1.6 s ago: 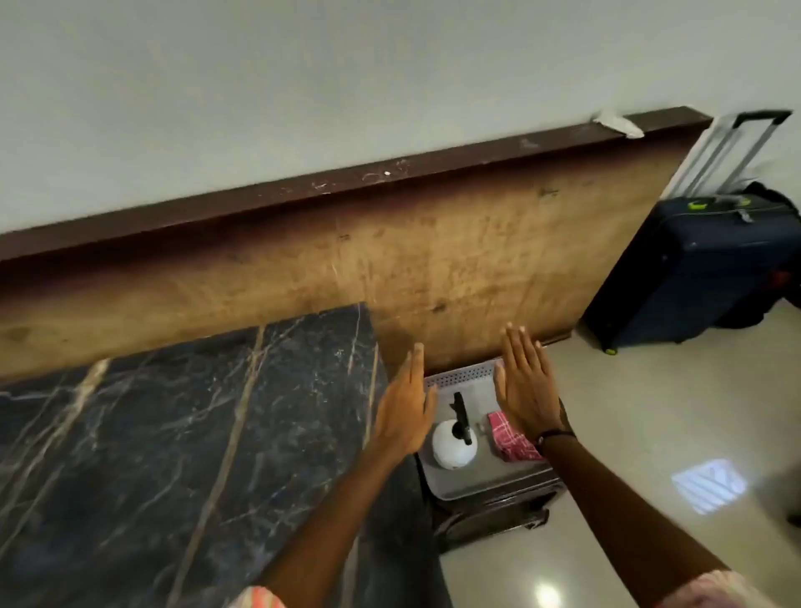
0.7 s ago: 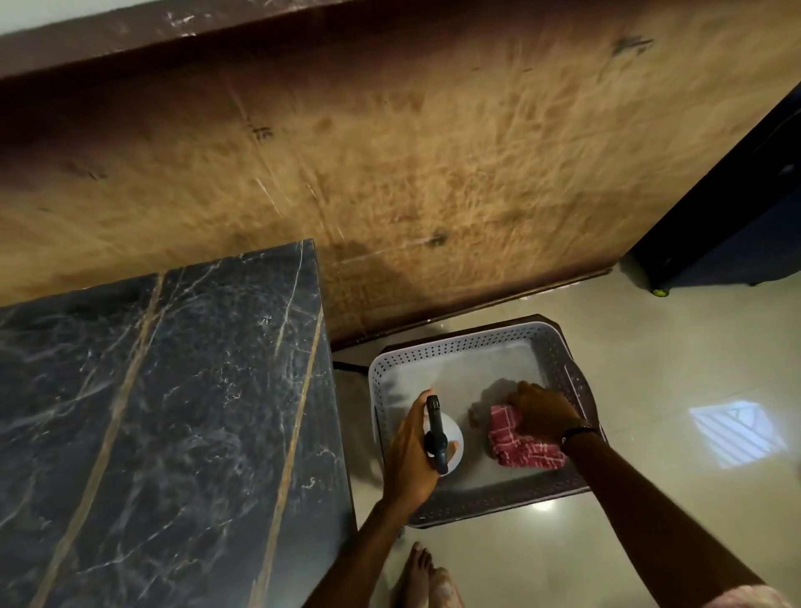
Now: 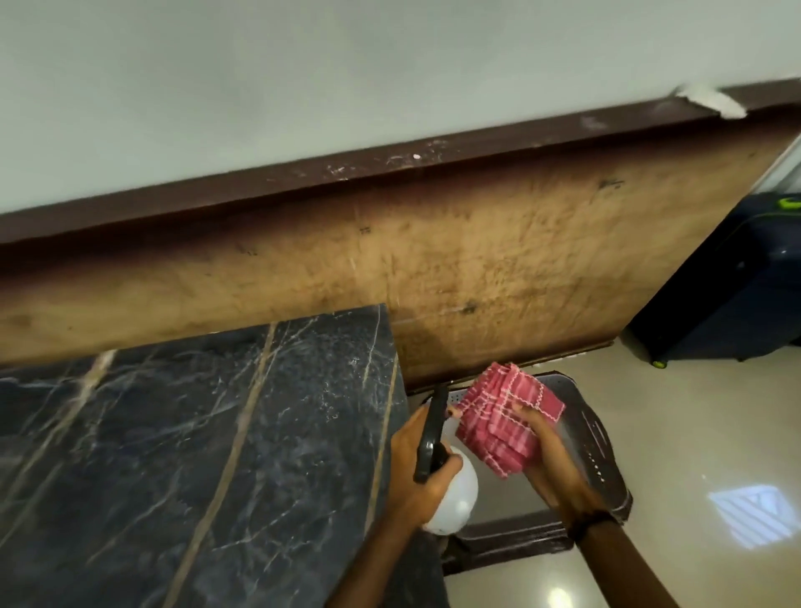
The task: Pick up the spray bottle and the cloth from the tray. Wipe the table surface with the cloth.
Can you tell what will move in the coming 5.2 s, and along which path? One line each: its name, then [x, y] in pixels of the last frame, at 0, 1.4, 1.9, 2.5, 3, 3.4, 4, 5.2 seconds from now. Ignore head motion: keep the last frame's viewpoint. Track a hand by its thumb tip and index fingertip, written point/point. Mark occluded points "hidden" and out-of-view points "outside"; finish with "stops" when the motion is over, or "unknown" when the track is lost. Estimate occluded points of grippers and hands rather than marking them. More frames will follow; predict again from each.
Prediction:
white spray bottle with black nozzle: [448, 484] outside outside outside outside outside outside outside
red checkered cloth: [507, 417] outside outside outside outside outside outside outside
left hand: [459, 448]/[458, 418] outside outside outside outside outside outside outside
right hand: [514, 409]/[504, 395] outside outside outside outside outside outside outside

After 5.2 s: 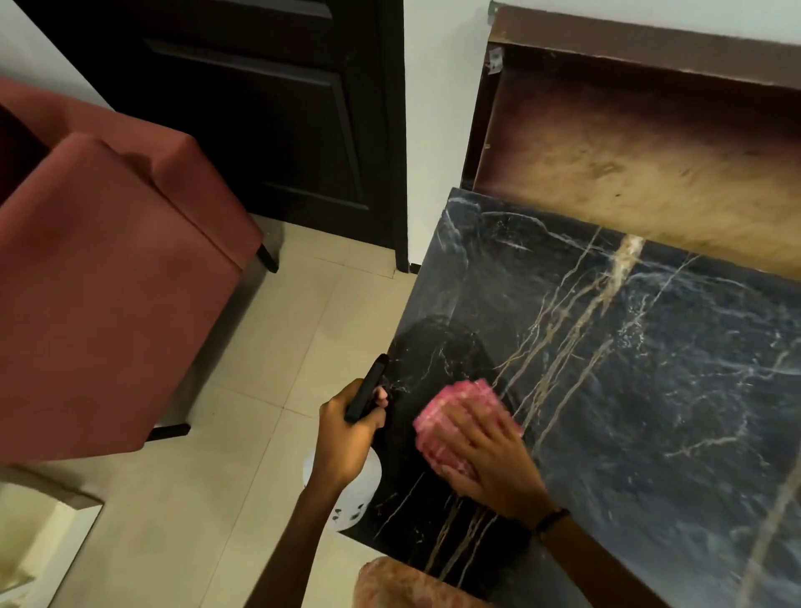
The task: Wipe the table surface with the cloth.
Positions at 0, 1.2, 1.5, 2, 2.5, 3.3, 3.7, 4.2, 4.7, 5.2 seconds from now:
white spray bottle with black nozzle: [353, 474] [408, 387] [413, 375] [435, 358] [463, 352] [514, 362] [524, 373] [535, 387] [537, 410] [530, 435]
red checkered cloth: [461, 426] [438, 296] [503, 278] [499, 275] [499, 248] [603, 270] [584, 261] [661, 251] [688, 291] [668, 341]
left hand: [379, 415]/[388, 402] [428, 336]/[438, 328] [436, 322]/[446, 311] [458, 308]/[471, 296] [488, 304]/[500, 291] [540, 317]/[560, 305] [557, 321]/[559, 323] [562, 338]/[582, 330] [566, 353]/[582, 351] [559, 375]/[578, 372]
right hand: [441, 463]/[436, 418] [418, 329]/[415, 300] [482, 294]/[484, 266] [478, 299]/[477, 267] [478, 273]/[477, 244] [577, 287]/[584, 257] [555, 280]/[562, 252] [626, 251]/[635, 231] [650, 294]/[659, 275] [637, 348]/[642, 322]

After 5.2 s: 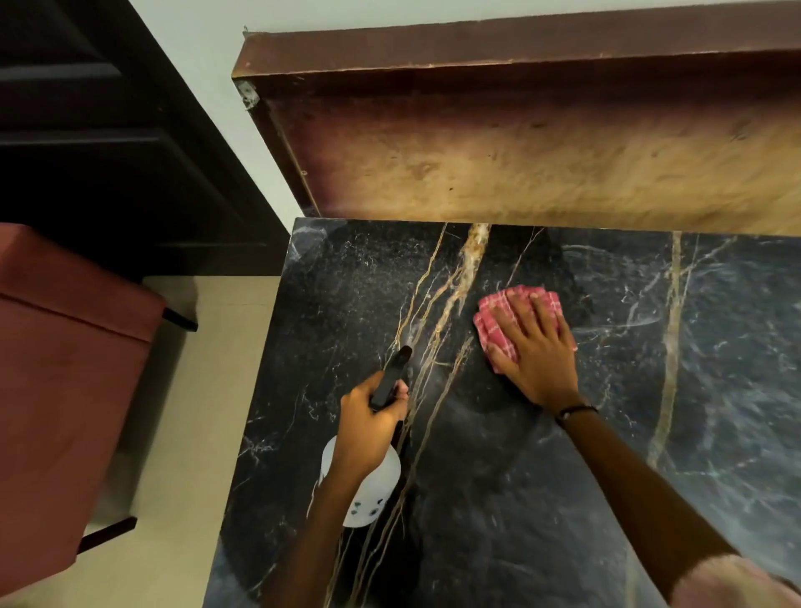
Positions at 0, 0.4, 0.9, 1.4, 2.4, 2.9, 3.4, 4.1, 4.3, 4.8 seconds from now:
white spray bottle with black nozzle: [370, 474] [355, 507] [343, 554] [339, 583] outside outside outside outside outside outside
red checkered cloth: [521, 325] [444, 384] [404, 377] [482, 376] [474, 546] [387, 576] [392, 554] [507, 575] outside outside
left hand: [400, 397]/[410, 393] [385, 430]/[394, 427] [377, 471]/[384, 469] [375, 493]/[384, 489] [338, 568]/[346, 562] outside outside outside outside outside
right hand: [490, 340]/[499, 309] [421, 420]/[416, 381] [374, 411]/[379, 372] [439, 394]/[455, 356] [446, 591]/[444, 530] outside/[357, 580] [351, 606]/[359, 544] outside/[474, 574] outside outside

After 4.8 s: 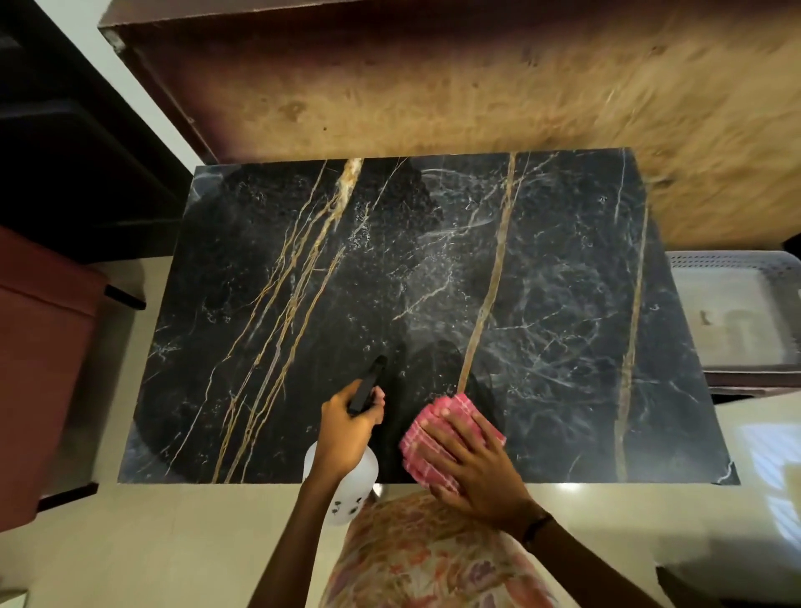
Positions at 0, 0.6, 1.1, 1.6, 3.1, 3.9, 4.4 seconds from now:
white spray bottle with black nozzle: [352, 471] [400, 452] [399, 442] [369, 404] [361, 263] [360, 255] [388, 256]
red checkered cloth: [449, 440] [484, 426] [457, 338] [483, 294] [417, 203] [424, 202] [455, 176]
left hand: [377, 411]/[386, 402] [420, 394]/[429, 384] [418, 384]/[425, 378] [389, 350]/[397, 341] [391, 213]/[391, 212] [387, 206]/[387, 206] [412, 207]/[416, 205]
right hand: [432, 482]/[420, 439] [470, 466]/[456, 426] [432, 364]/[430, 330] [456, 316]/[459, 289] [395, 226]/[400, 209] [406, 219]/[407, 197] [432, 194]/[437, 172]

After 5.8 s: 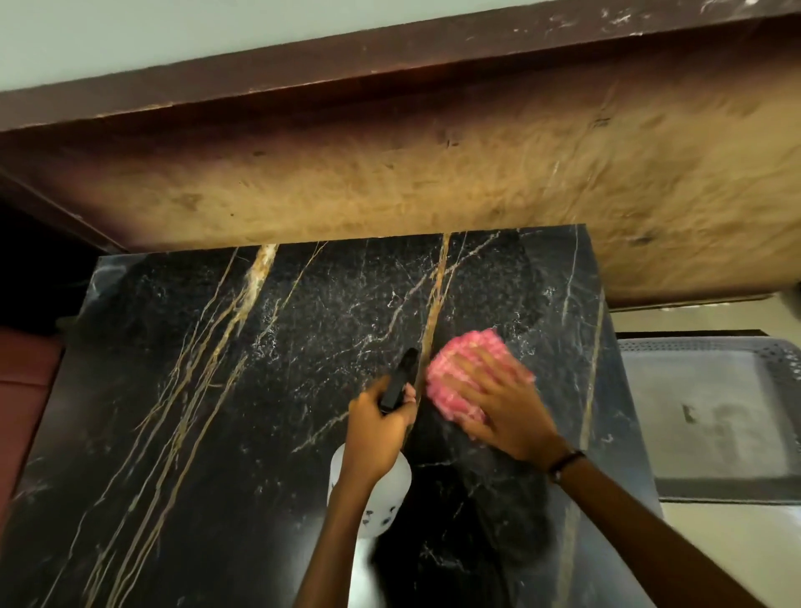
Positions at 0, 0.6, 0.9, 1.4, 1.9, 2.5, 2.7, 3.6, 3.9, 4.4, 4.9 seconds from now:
white spray bottle with black nozzle: [379, 479] [398, 567] outside outside outside outside outside [484, 575] [497, 500] [498, 442] [487, 390]
red checkered cloth: [474, 375] [481, 447] [506, 393] [543, 495] outside outside [642, 556] [564, 389] [605, 383] [565, 346] [524, 262]
left hand: [409, 401]/[414, 405] [425, 475]/[434, 477] [423, 520]/[429, 516] [418, 585]/[424, 581] outside outside outside [518, 493]/[527, 485] [527, 426]/[536, 418] [520, 375]/[530, 367] [506, 328]/[512, 323]
right hand: [454, 409]/[446, 370] [456, 487]/[449, 440] [469, 412]/[478, 372] [512, 531]/[511, 476] outside outside/[517, 591] [602, 581]/[614, 518] [533, 416]/[534, 373] [580, 411]/[577, 369] [547, 377]/[537, 337] [500, 290]/[498, 261]

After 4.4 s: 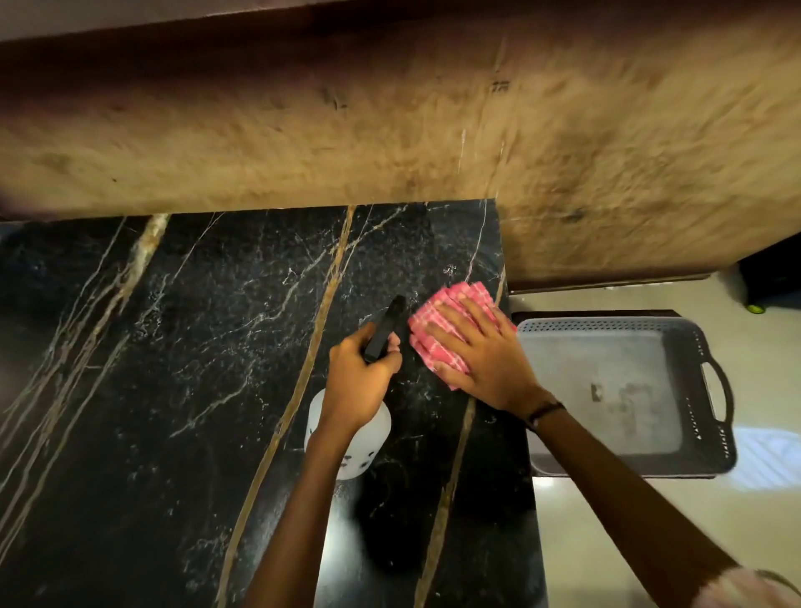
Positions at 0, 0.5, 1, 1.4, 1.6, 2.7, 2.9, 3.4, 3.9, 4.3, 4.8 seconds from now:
white spray bottle with black nozzle: [359, 427] [352, 374] [362, 350] [368, 355] [368, 355] [369, 397] [372, 469] outside outside outside outside
red checkered cloth: [457, 327] [426, 239] [465, 225] [479, 202] [483, 211] [490, 297] [499, 367] [522, 580] [533, 592] outside outside
left hand: [393, 358]/[400, 350] [380, 309]/[385, 303] [394, 287]/[400, 279] [398, 293]/[405, 285] [405, 291]/[406, 286] [406, 335]/[415, 325] [417, 403]/[428, 392] outside outside outside outside
right hand: [436, 358]/[431, 317] [399, 268]/[402, 237] [428, 234]/[449, 204] [457, 199]/[483, 182] [461, 218]/[489, 198] [454, 310]/[484, 278] [461, 380]/[493, 346] [475, 587]/[522, 551] [505, 602]/[545, 554] outside/[416, 603] outside

